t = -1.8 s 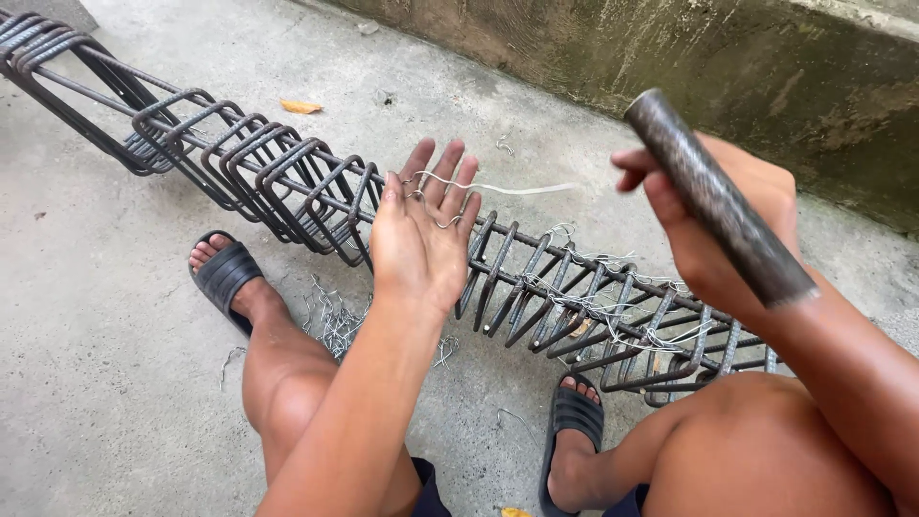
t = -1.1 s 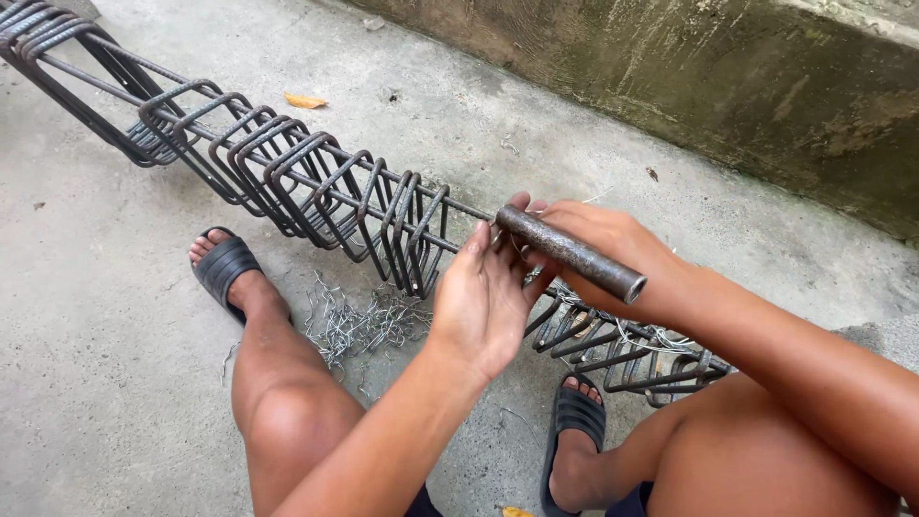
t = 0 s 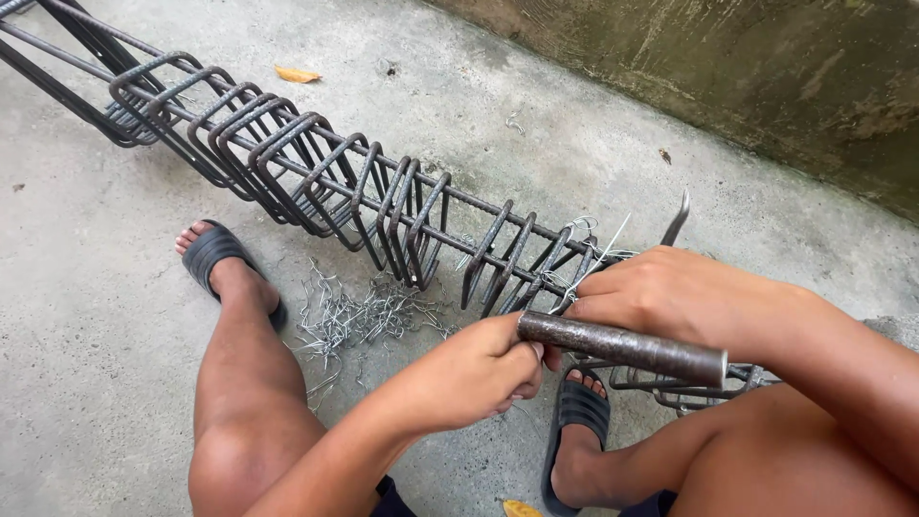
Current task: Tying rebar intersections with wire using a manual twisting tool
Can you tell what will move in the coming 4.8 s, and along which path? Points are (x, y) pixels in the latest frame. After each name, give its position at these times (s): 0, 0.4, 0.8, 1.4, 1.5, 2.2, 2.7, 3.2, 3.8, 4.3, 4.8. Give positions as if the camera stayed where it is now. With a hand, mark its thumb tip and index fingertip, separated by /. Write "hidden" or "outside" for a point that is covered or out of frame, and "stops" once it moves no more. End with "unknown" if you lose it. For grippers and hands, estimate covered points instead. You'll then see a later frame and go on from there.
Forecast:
T-handled metal wire twisting hook: (622, 349) (633, 353) (620, 280) (815, 189) (786, 199) outside (834, 233) (827, 264) (748, 242) (763, 249) (720, 311)
bent piece of silver tie wire: (589, 273) (603, 286) (551, 260) (548, 202) (551, 192) (565, 215) (569, 209) (589, 238) (579, 214) (547, 208) (588, 314)
left hand: (527, 359)/(548, 373) (543, 376)/(559, 386) (542, 319)/(558, 333) (537, 246)/(550, 242) (543, 241)/(559, 235) (537, 232)/(540, 278) (554, 248)/(547, 286) (545, 269)/(528, 294) (547, 245)/(548, 275) (558, 268)/(564, 283) (545, 350)/(518, 344)
right hand: (601, 343)/(590, 339) (626, 372)/(595, 361) (567, 280)/(572, 255) (666, 173)/(650, 169) (651, 176)/(626, 165) (740, 179)/(673, 217) (698, 204)/(659, 238) (672, 257)/(662, 284) (645, 232)/(640, 244) (658, 221)/(646, 222) (630, 318)/(670, 336)

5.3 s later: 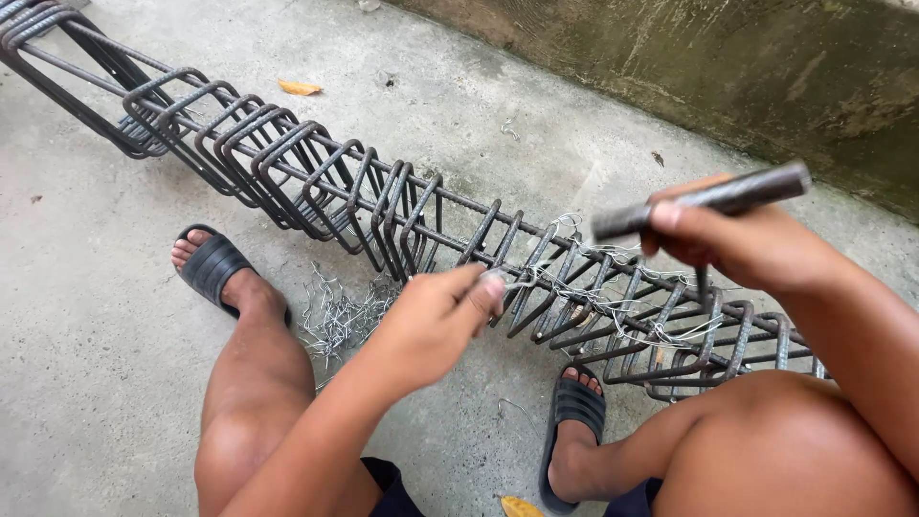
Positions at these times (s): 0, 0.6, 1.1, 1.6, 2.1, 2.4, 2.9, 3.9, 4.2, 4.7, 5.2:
T-handled metal wire twisting hook: (701, 203) (756, 204) (575, 251) (568, 264) stops
bent piece of silver tie wire: (514, 279) (510, 194) (476, 209) (505, 228) (543, 248) (517, 268) (556, 253) (537, 261) (537, 249) (542, 243) (548, 272)
left hand: (497, 291)/(491, 324) (478, 227)/(491, 224) (445, 237)/(459, 232) (457, 230)/(492, 234) (522, 246)/(529, 264) (495, 227)/(499, 255) (535, 242)/(506, 188) (520, 236)/(520, 278) (510, 231)/(536, 264) (514, 245)/(560, 245) (521, 244)/(542, 263)
right hand: (663, 223)/(650, 249) (648, 214)/(649, 193) (607, 263)/(601, 224) (614, 229)/(637, 230) (548, 274)/(553, 272) (544, 279)/(551, 275) (587, 251)/(572, 261) (562, 256)/(575, 243) (566, 238)/(589, 239) (567, 241)/(575, 239) (578, 263)/(536, 216)

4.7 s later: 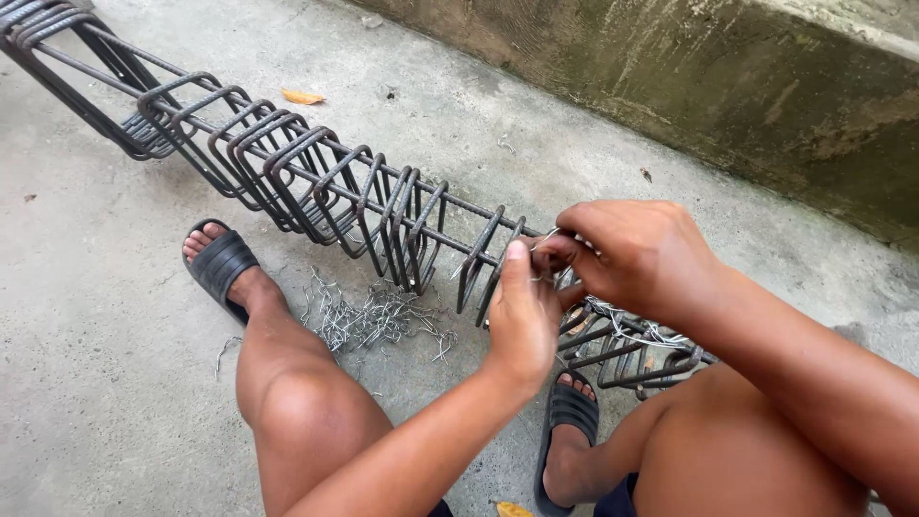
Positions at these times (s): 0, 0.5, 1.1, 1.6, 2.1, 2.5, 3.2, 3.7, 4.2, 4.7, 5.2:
bent piece of silver tie wire: (543, 243) (547, 271) (574, 297) (584, 397) (511, 428) (519, 327) (516, 271) (553, 255) (557, 252) (542, 286) (549, 288)
left hand: (516, 244)/(559, 246) (521, 244)/(540, 262) (562, 282)/(599, 326) (608, 447)/(575, 506) (523, 472)/(487, 489) (512, 360)/(494, 360) (482, 192)/(512, 226) (549, 256)/(578, 262) (559, 283)/(558, 291) (543, 302)/(532, 305) (548, 298)/(529, 303)
right hand: (567, 240)/(575, 239) (577, 262)/(538, 216) (566, 266)/(569, 246) (568, 375)/(597, 349) (513, 399)/(540, 379) (558, 314)/(565, 307) (575, 269)/(564, 260) (558, 259)/(560, 268) (585, 230)/(583, 236) (564, 307)/(564, 279) (563, 301)/(580, 284)

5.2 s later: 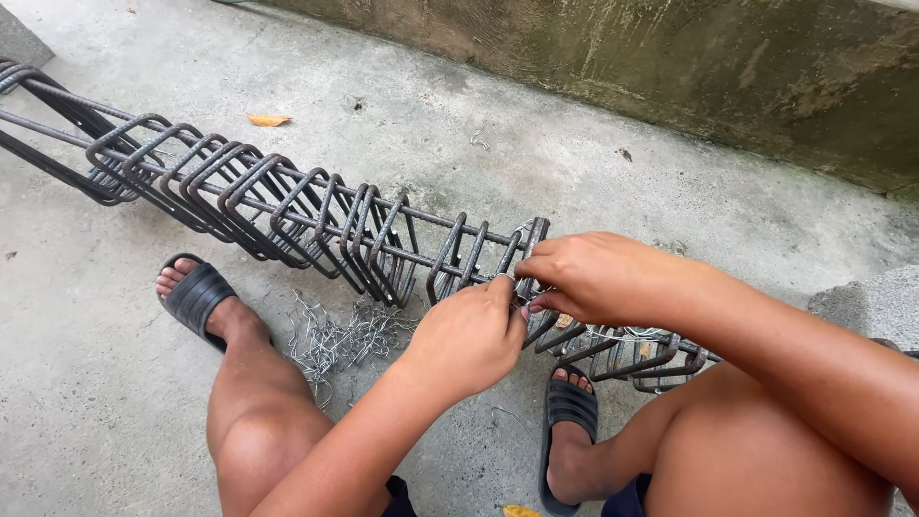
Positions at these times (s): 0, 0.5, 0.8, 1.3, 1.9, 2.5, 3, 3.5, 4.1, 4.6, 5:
bent piece of silver tie wire: (520, 296) (526, 318) (525, 328) (533, 295) (534, 248) (542, 255) (544, 255) (542, 241) (565, 255) hidden hidden
left hand: (519, 307)/(503, 313) (517, 325)/(520, 353) (511, 332)/(524, 356) (519, 309)/(519, 315) (511, 273)/(498, 285) (530, 277)/(539, 297) (544, 274)/(540, 293) (544, 264)/(530, 275) (577, 270)/(558, 287) (562, 277)/(563, 288) (561, 246)/(570, 280)
right hand: (535, 308)/(551, 287) (539, 332)/(565, 323) (538, 333)/(536, 334) (549, 296)/(554, 294) (567, 222)/(548, 213) (555, 218)/(544, 255) (536, 218)/(534, 253) (581, 127)/(571, 167) (591, 114)/(599, 181) (529, 188)/(558, 245) (553, 154)/(582, 206)

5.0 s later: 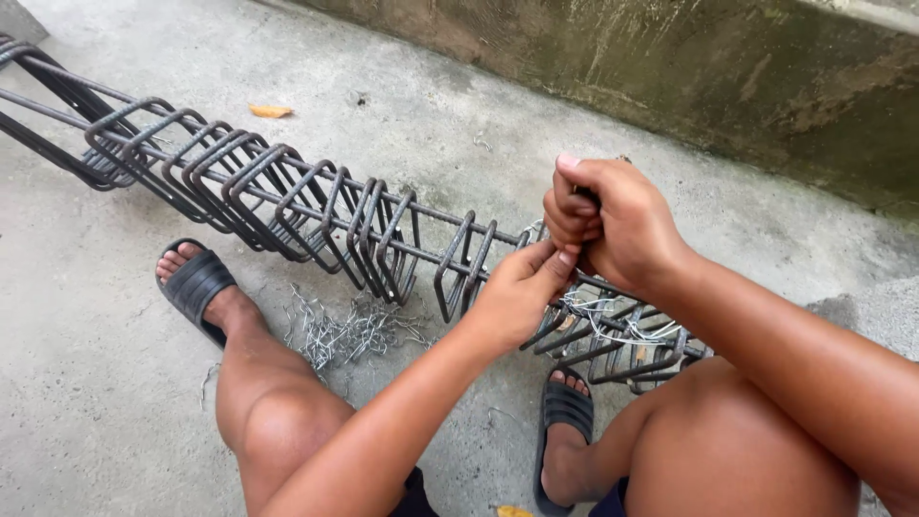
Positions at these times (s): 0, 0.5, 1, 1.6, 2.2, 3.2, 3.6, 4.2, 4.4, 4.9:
bent piece of silver tie wire: hidden hidden hidden hidden (535, 205) (587, 242) (588, 250) (576, 216) (577, 233) (593, 269)
left hand: (569, 244)/(577, 278) (561, 240)/(558, 279) (554, 242)/(547, 275) (562, 250)/(557, 279) (524, 231)/(537, 270) (568, 278)/(580, 247) (587, 290)/(582, 254) (549, 262)/(566, 267) (553, 270)/(572, 271) (580, 299)/(600, 307)
right hand: (568, 151)/(595, 204) (502, 223)/(525, 263) (488, 226)/(515, 259) (537, 198)/(552, 259) (559, 159)/(511, 169) (632, 110)/(625, 171) (637, 122)/(636, 184) (619, 113)/(586, 143) (556, 157)/(535, 169) (543, 189)/(519, 204)

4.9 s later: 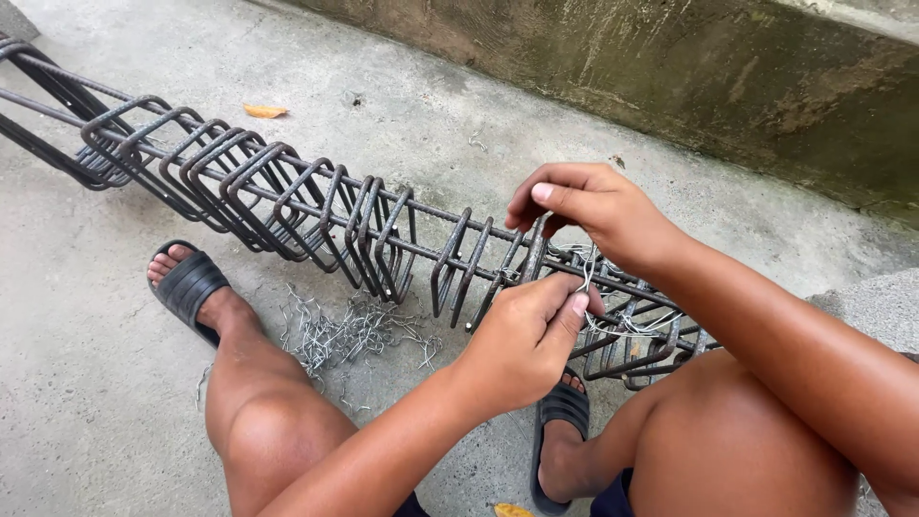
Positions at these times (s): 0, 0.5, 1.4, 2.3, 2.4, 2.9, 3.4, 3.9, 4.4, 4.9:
T-handled metal wire twisting hook: (536, 253) (536, 253) (536, 253) (536, 253) (536, 253) (536, 253) (581, 145) (562, 158) (548, 151) (465, 218)
bent piece of silver tie wire: (589, 269) (590, 274) (509, 277) (505, 280) (466, 263) (460, 293) (476, 239) (507, 249) (518, 245) (415, 301)
left hand: (577, 298)/(596, 306) (599, 306)/(605, 298) (494, 242)/(515, 257) (490, 274)/(497, 264) (465, 254)/(466, 247) (457, 260)/(455, 268) (474, 256)/(456, 266) (506, 263)/(478, 273) (516, 259)/(492, 271) (412, 317)/(430, 322)
right hand: (539, 190)/(516, 205) (517, 218)/(485, 257) (523, 254)/(513, 246) (519, 278)/(523, 276) (537, 260)/(538, 251) (588, 292)/(595, 286) (597, 220)/(598, 234) (576, 211)/(569, 211) (586, 194)/(579, 197) (522, 258)/(517, 255)

